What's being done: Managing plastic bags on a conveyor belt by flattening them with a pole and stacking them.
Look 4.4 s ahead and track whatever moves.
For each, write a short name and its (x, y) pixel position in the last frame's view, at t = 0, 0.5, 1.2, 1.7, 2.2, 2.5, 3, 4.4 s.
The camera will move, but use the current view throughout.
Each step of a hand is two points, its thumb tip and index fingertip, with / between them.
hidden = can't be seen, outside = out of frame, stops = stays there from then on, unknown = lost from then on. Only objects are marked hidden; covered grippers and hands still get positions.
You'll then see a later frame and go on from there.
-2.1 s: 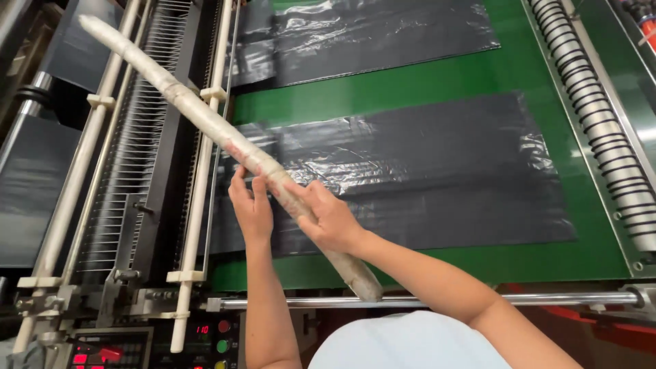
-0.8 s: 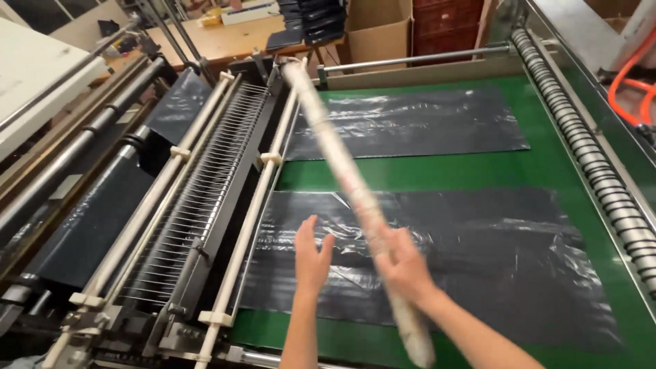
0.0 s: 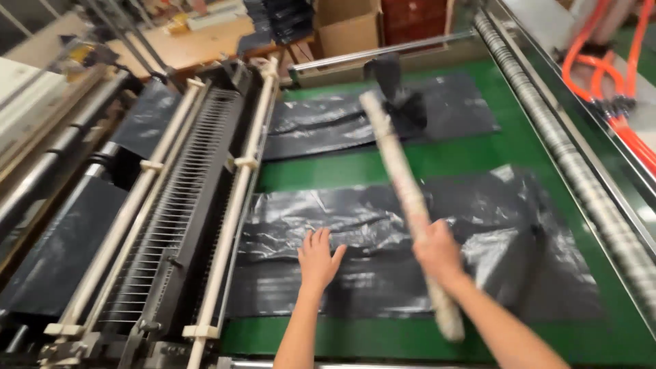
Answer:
long white wrapped pole: (410, 200) (478, 194) (263, 223) (440, 190) (484, 192) (429, 172) (275, 225) (313, 202)
left hand: (343, 246)/(328, 231) (372, 267)/(359, 246) (269, 241)/(256, 228) (372, 248)/(360, 230) (456, 276)/(445, 244) (385, 235)/(373, 213) (259, 237)/(254, 223) (283, 239)/(274, 225)
right hand: (420, 244)/(423, 224) (485, 228)/(491, 203) (329, 292)/(313, 257) (447, 241)/(450, 222) (490, 237)/(489, 212) (443, 228)/(442, 193) (323, 288)/(307, 255) (359, 275)/(350, 239)

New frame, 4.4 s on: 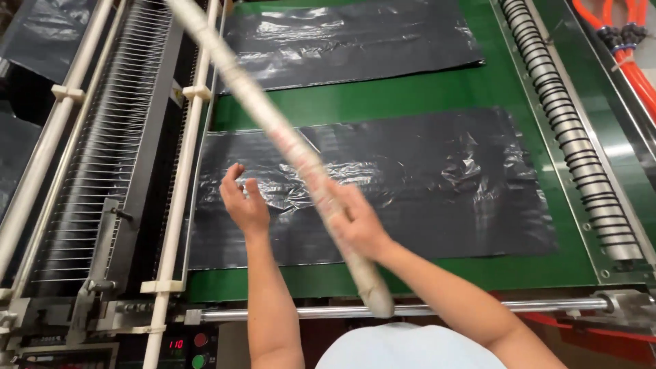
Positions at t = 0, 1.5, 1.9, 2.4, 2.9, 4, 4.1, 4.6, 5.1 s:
long white wrapped pole: (285, 138) (320, 120) (227, 160) (442, 135) (444, 117) (423, 137) (454, 137) (462, 130) (240, 154)
left hand: (252, 181)/(239, 165) (290, 170)/(270, 153) (237, 188)/(225, 171) (345, 193)/(329, 172) (352, 197)/(338, 175) (345, 192)/(325, 170) (353, 199)/(334, 176) (351, 204)/(335, 178) (254, 179)/(238, 162)
right hand: (337, 218)/(329, 181) (357, 192)/(353, 159) (289, 228)/(274, 194) (439, 174)/(445, 156) (444, 174)/(447, 145) (427, 185)/(429, 168) (454, 182)/(454, 159) (463, 173)/(464, 144) (302, 223)/(287, 189)

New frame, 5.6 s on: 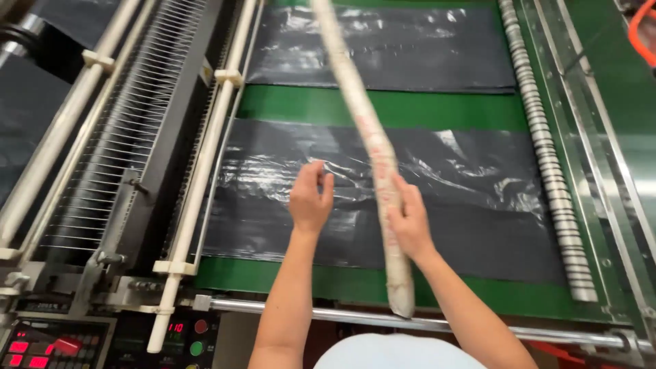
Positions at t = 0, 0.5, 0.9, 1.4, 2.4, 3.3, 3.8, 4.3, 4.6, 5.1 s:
long white wrapped pole: (375, 141) (456, 124) (445, 134) (350, 128) (454, 175) (512, 141) (444, 119) (298, 147) (431, 157) (480, 164)
left hand: (328, 174)/(322, 164) (344, 180)/(332, 206) (347, 181)/(335, 202) (333, 176)/(327, 164) (354, 196)/(347, 184) (377, 241)/(379, 214) (362, 197)/(356, 175) (288, 172)/(280, 164) (340, 194)/(331, 176) (360, 218)/(353, 204)
right hand: (393, 210)/(393, 174) (446, 201)/(462, 170) (441, 201)/(456, 169) (366, 208)/(372, 172) (448, 198)/(456, 178) (516, 176)/(521, 158) (442, 184)/(455, 150) (329, 218)/(323, 187) (429, 202)/(434, 185) (471, 213)/(479, 188)

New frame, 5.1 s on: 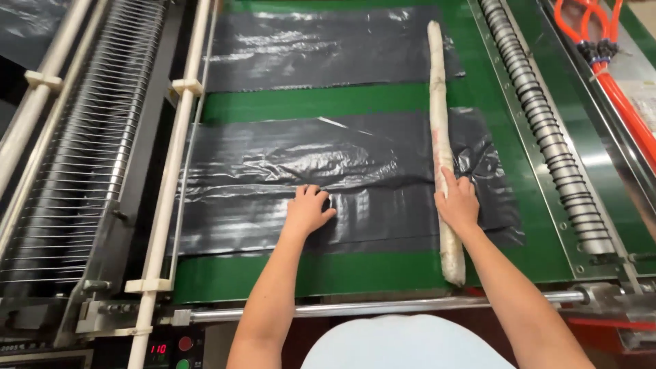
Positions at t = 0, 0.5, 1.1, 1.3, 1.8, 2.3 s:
long white wrapped pole: (442, 146) (302, 123) (377, 145) (447, 140) (429, 119) (230, 159)
left hand: (334, 211)/(327, 198) (265, 172)/(256, 159) (297, 185)/(283, 168) (316, 196)/(302, 175) (321, 205)/(312, 184) (243, 173)/(220, 164)
right hand: (439, 193)/(444, 169) (331, 186)/(326, 155) (386, 181)/(389, 170) (446, 177)/(449, 154) (430, 171)/(435, 141) (295, 223)/(276, 193)

